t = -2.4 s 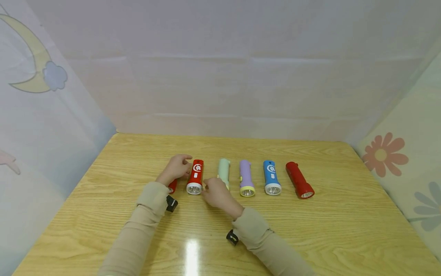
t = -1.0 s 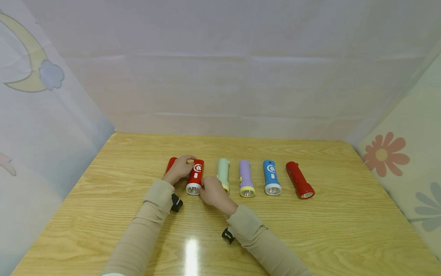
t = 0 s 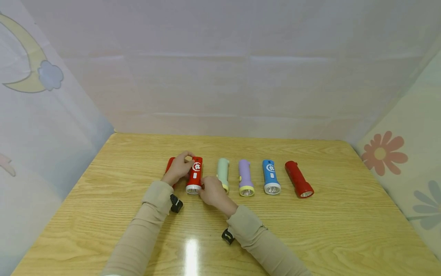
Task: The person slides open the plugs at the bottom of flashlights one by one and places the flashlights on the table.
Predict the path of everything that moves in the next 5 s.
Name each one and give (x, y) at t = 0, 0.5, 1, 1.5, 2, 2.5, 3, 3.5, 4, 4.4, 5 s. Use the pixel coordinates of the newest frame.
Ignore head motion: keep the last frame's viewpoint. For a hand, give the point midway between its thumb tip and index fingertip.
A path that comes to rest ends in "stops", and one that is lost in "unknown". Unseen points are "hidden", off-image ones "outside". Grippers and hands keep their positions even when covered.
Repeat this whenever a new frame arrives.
right hand: (202, 191) (201, 190) (201, 187) (200, 184) stops

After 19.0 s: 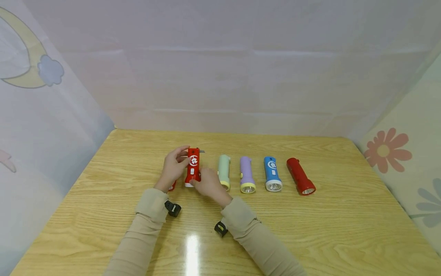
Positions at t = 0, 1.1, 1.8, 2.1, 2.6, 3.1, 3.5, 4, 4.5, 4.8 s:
left hand: (194, 152) (195, 158) (196, 163) (196, 163) (196, 164) (198, 160) (198, 159) (202, 158) (206, 158) (210, 157)
right hand: (197, 180) (196, 178) (199, 180) (199, 180) (198, 179) (202, 177) (209, 173) (224, 176) (234, 176) (236, 176)

